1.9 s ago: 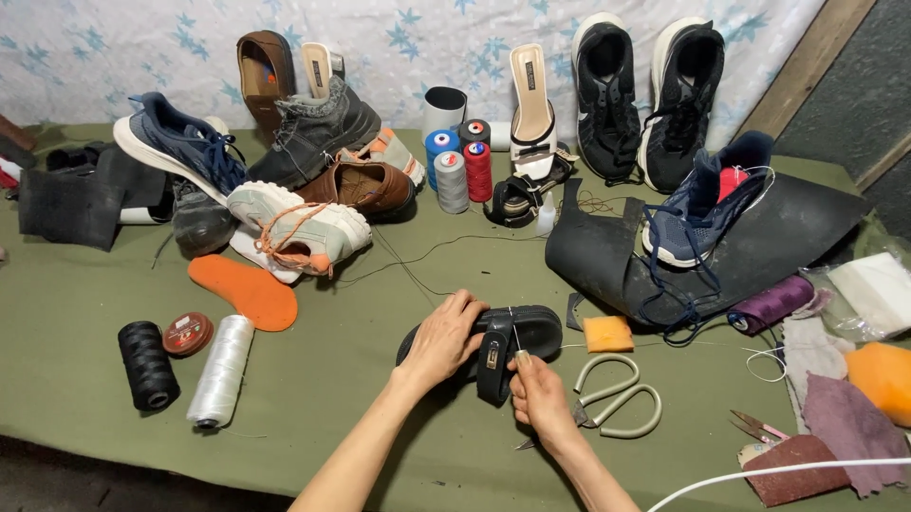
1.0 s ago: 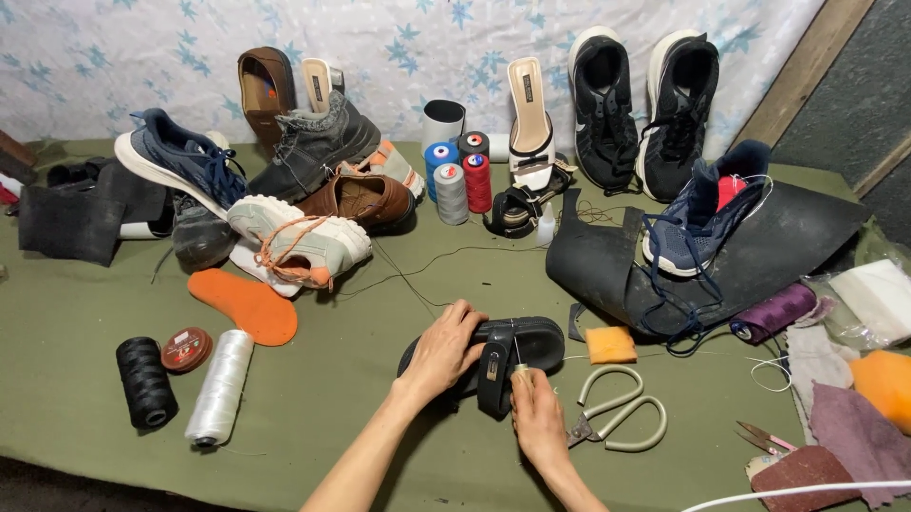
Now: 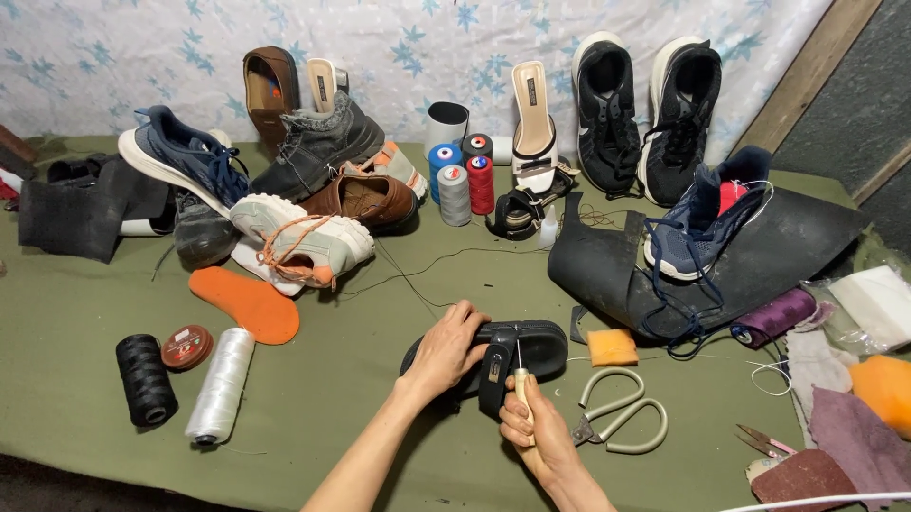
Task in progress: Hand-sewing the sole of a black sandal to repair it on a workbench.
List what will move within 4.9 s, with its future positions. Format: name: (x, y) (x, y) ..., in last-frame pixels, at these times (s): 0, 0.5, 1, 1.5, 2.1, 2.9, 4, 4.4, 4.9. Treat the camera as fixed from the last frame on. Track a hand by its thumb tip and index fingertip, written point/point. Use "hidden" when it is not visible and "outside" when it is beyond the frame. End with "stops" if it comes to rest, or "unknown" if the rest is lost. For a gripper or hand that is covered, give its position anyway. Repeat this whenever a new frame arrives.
black sandal: (485, 360) (485, 359) (485, 359) (486, 356) (484, 354) (481, 360) (475, 346) (471, 348) (487, 371)
wooden-handled awl: (522, 385) (525, 386) (529, 388) (528, 387) (528, 387) (530, 390) (541, 400) (541, 409) (553, 444)
left hand: (489, 345)/(486, 322) (489, 346)/(485, 324) (490, 345)/(485, 323) (487, 345)/(484, 322) (488, 344)/(484, 317) (486, 345)/(481, 316) (486, 353)/(471, 318) (477, 336)/(472, 317) (510, 395)/(508, 386)
right hand: (527, 376)/(512, 386) (522, 384)/(511, 395) (524, 393)/(525, 399) (526, 383)/(514, 400) (526, 381)/(511, 397) (526, 383)/(516, 404) (534, 388)/(524, 405) (536, 401)/(524, 417) (537, 433)/(530, 445)

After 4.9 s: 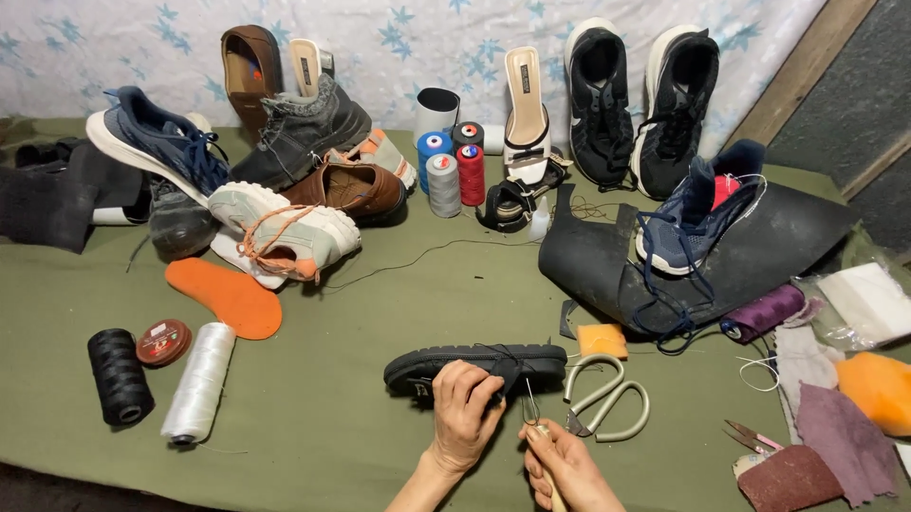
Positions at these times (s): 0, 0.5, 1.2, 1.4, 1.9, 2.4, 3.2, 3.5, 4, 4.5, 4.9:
black sandal: (477, 370) (491, 371) (484, 369) (485, 364) (488, 342) (488, 342) (488, 342) (488, 342) (481, 341) (477, 341) (474, 343)
wooden-handled awl: (542, 438) (585, 430) (581, 428) (577, 429) (571, 415) (551, 394) (550, 392) (547, 397) (542, 410) (539, 410) (583, 406)
black sewing thread: (505, 361) (523, 365) (541, 383) (540, 382) (502, 338) (511, 310) (486, 250) (444, 266) stops
left hand: (499, 389)/(498, 381) (508, 390)/(502, 379) (510, 350)/(506, 346) (504, 337)/(497, 342) (481, 310)/(483, 310) (490, 288)/(494, 278) (442, 182)/(447, 181) (401, 193)/(392, 154) (502, 331)/(509, 319) (512, 328)/(514, 327) (496, 323)/(502, 294)
right hand: (527, 428)/(519, 439) (567, 426)/(557, 430) (562, 424)/(556, 426) (557, 427)/(551, 429) (553, 415)/(556, 397) (533, 391)/(526, 363) (533, 391)/(521, 377) (530, 395)/(518, 385) (529, 396)/(509, 393) (530, 391)/(507, 387) (568, 407)/(554, 391)

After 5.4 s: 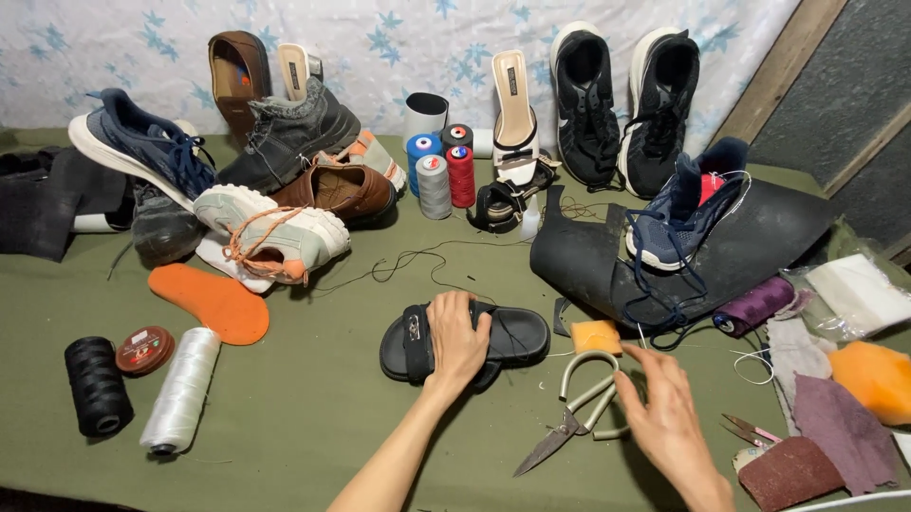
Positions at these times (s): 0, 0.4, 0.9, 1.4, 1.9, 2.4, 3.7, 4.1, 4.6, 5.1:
wooden-handled awl: (658, 387) (683, 388) stops
black sewing thread: (427, 260) (427, 260) (427, 260) (427, 260) (427, 260) (427, 260) (427, 260) (427, 260) (448, 272) (442, 283)
left hand: (479, 314)/(475, 307) (498, 372)/(486, 349) (491, 359)/(481, 341) (494, 370)/(467, 345) (495, 379)/(466, 350) (481, 367)/(468, 358) (493, 378)/(469, 360) stops
right hand: (619, 378)/(624, 345) (529, 356)/(524, 322) (529, 362)/(525, 326) (522, 357)/(519, 347) (519, 360)/(516, 357) (518, 361)/(524, 367) (525, 389)/(526, 388) (515, 389)/(523, 370) (513, 365)/(514, 364) (532, 351)/(530, 354)

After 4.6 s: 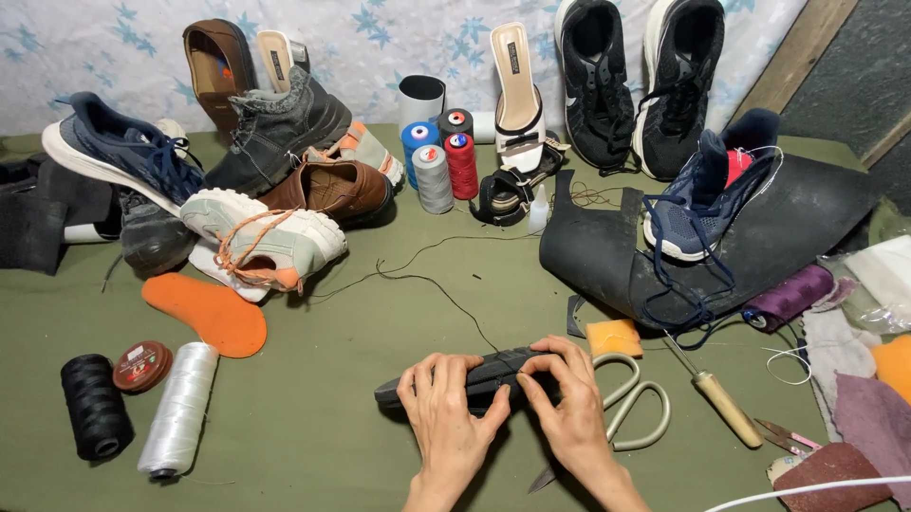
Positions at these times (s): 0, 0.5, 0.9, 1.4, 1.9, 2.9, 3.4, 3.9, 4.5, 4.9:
black sandal: (477, 378) (474, 377) (475, 374) (469, 339) stops
black sewing thread: (447, 294) (444, 304) (446, 314) (511, 348) (494, 281) (498, 284) (494, 281) (496, 283) (491, 286) (496, 279)
left hand: (502, 386)/(478, 369) (502, 386)/(476, 367) (502, 382)/(475, 365) (473, 295)/(455, 292) (476, 307)/(460, 303) (479, 310)/(460, 303) (489, 318)/(463, 293) (488, 311)/(464, 296) stops
right hand: (525, 376)/(526, 375) (546, 364)/(544, 365) (549, 359)/(549, 361) (533, 372)/(527, 365) (510, 318)/(519, 315) (513, 295)/(515, 306) (510, 287)/(503, 290) (512, 308)/(505, 305) (526, 308)/(514, 306) (522, 283)/(504, 258)

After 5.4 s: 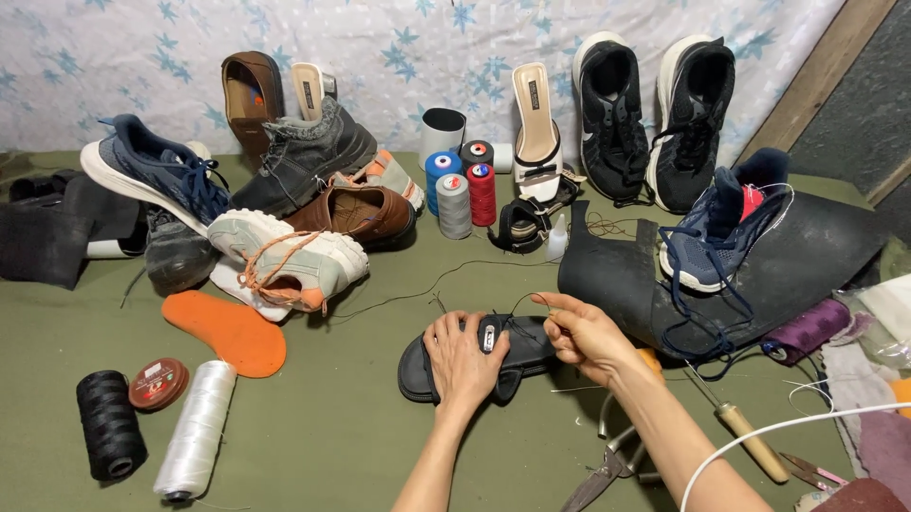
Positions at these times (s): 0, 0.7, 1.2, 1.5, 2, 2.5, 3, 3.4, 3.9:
black sandal: (488, 356) (488, 363) (501, 392) (504, 396) (504, 390) (502, 384) (500, 377) stops
black sewing thread: (524, 299) (538, 316) (579, 410) (585, 433) (582, 401) (604, 400) (637, 389) (636, 375) (592, 390)
left hand: (506, 335)/(484, 322) (504, 340)/(485, 327) (546, 413)/(514, 389) (531, 409)/(515, 395) (548, 398)/(516, 367) (542, 388)/(514, 361) (528, 376)/(508, 348) stops
right hand: (553, 317)/(537, 296) (570, 318)/(549, 305) (611, 422)/(597, 420) (600, 458)/(622, 477) (615, 399)/(614, 426) (654, 411)/(669, 429) (699, 402)/(695, 420) (709, 377)/(699, 386) (606, 379)/(599, 368)

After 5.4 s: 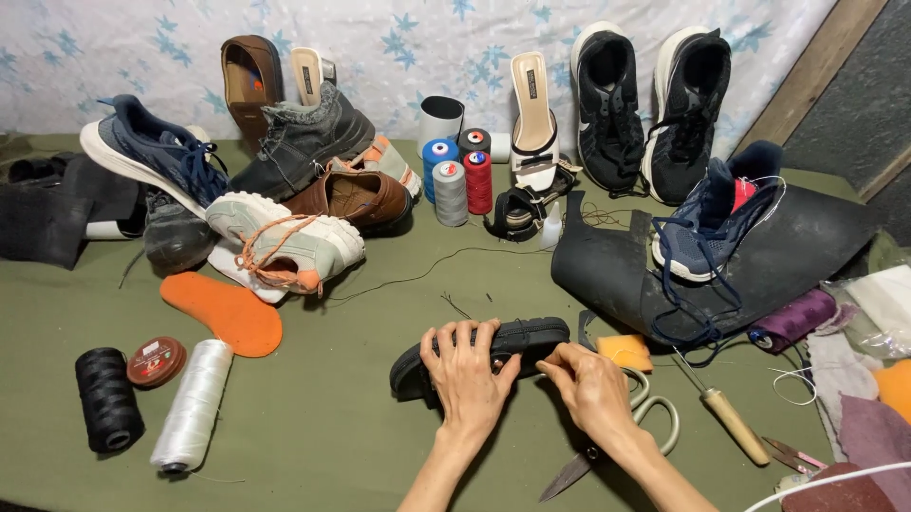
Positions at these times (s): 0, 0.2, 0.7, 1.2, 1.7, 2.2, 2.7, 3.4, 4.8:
black sandal: (483, 357) (484, 356) (485, 356) (486, 359) (500, 375) (499, 380) (477, 337) (475, 340) (504, 312)
black sewing thread: (544, 371) (550, 376) (626, 372) (746, 402) stops
left hand: (515, 353)/(494, 327) (516, 352)/(494, 328) (517, 356)/(496, 329) (516, 360)/(495, 331) (515, 398)/(506, 357) (512, 405)/(503, 368) (470, 364)/(419, 332) (456, 381)/(430, 368) (501, 360)/(509, 332)
right hand: (541, 365)/(560, 382) (555, 374)/(577, 387) (683, 390)/(698, 411) (786, 405)/(821, 381) (562, 378)/(560, 328) (559, 382)/(548, 349) (512, 383)/(526, 350) (499, 395)/(530, 374) (534, 353)/(555, 351)

